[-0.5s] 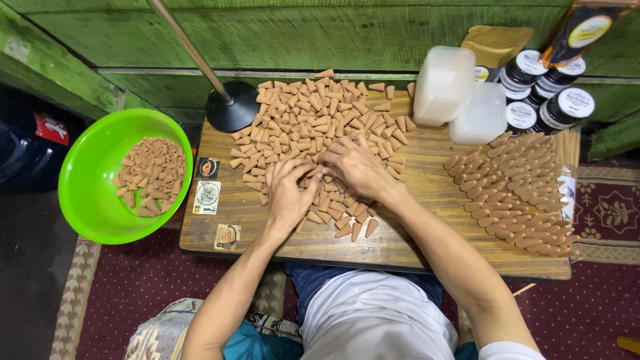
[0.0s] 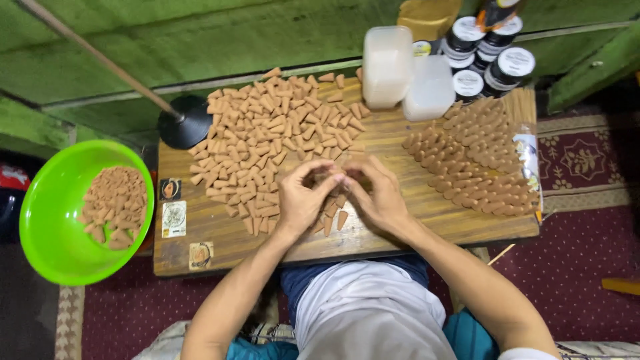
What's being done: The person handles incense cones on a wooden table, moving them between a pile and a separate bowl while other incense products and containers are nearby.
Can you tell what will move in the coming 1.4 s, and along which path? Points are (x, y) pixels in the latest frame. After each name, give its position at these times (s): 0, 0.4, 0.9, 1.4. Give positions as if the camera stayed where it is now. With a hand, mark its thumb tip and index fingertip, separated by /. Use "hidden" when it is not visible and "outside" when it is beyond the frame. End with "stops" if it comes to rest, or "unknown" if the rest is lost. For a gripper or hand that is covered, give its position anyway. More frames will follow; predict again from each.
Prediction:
small tan incense cone: (336, 173) (406, 183) (425, 183) (420, 180)
left hand: (343, 178)/(334, 164) (412, 192)/(408, 176) (426, 183)/(425, 172) (417, 186)/(420, 174)
right hand: (341, 182)/(340, 170) (410, 189)/(410, 177) (426, 204)/(430, 182) (424, 204)/(425, 187)

